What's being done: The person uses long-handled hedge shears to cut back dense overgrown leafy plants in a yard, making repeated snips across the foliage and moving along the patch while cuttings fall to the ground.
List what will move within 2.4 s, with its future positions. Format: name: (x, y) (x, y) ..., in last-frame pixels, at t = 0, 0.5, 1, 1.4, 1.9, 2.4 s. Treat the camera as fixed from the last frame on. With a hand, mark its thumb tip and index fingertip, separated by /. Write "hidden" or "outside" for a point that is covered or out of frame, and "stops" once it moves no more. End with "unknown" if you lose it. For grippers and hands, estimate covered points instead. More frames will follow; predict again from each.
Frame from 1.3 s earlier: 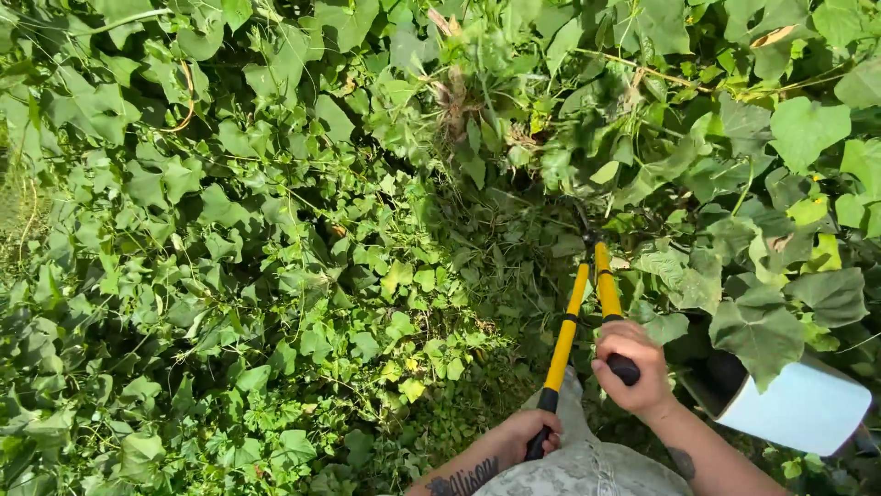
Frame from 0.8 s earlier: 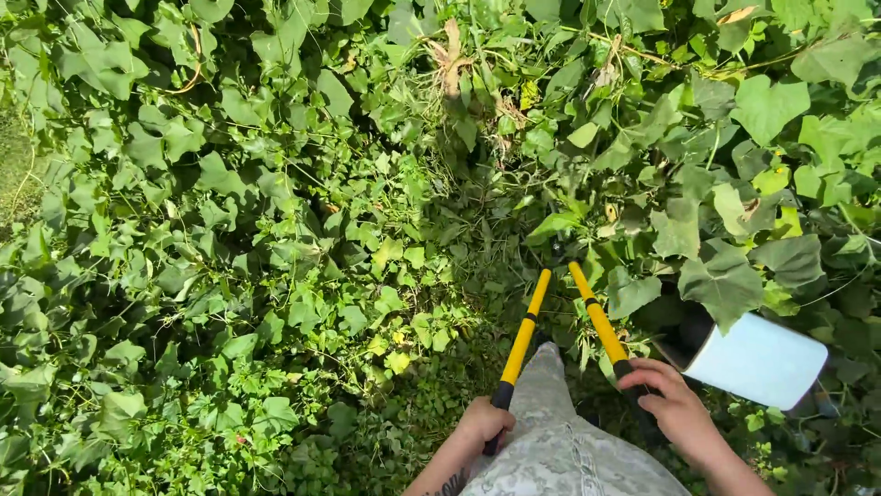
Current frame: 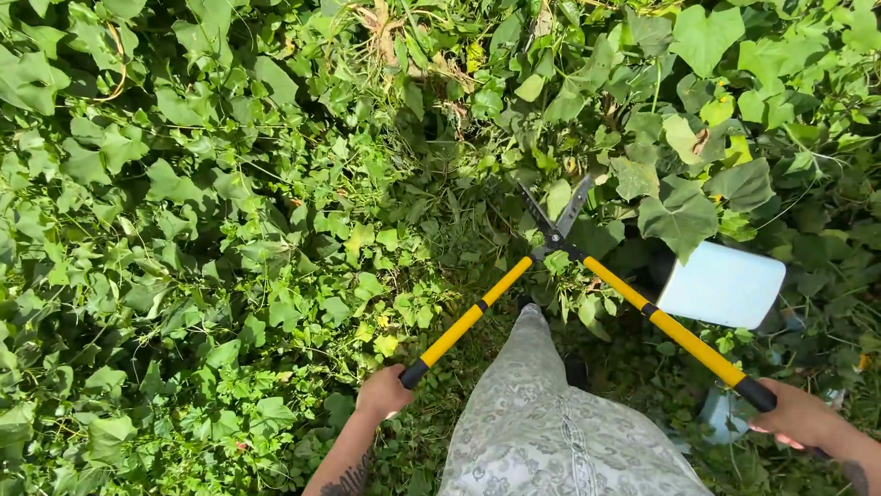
yellow-handled hedge shears: (555, 244) (572, 246) (512, 262) (516, 326) (516, 350) (495, 286)
left hand: (411, 396)/(406, 380) (429, 348)/(426, 337) (492, 416)/(481, 409) (446, 493)/(440, 486) (376, 449)/(379, 436) (449, 432)/(445, 424)
right hand: (742, 422)/(745, 390) (744, 391)/(760, 378) (568, 402)/(583, 395) outside/(624, 492) outside (535, 433)/(548, 427)

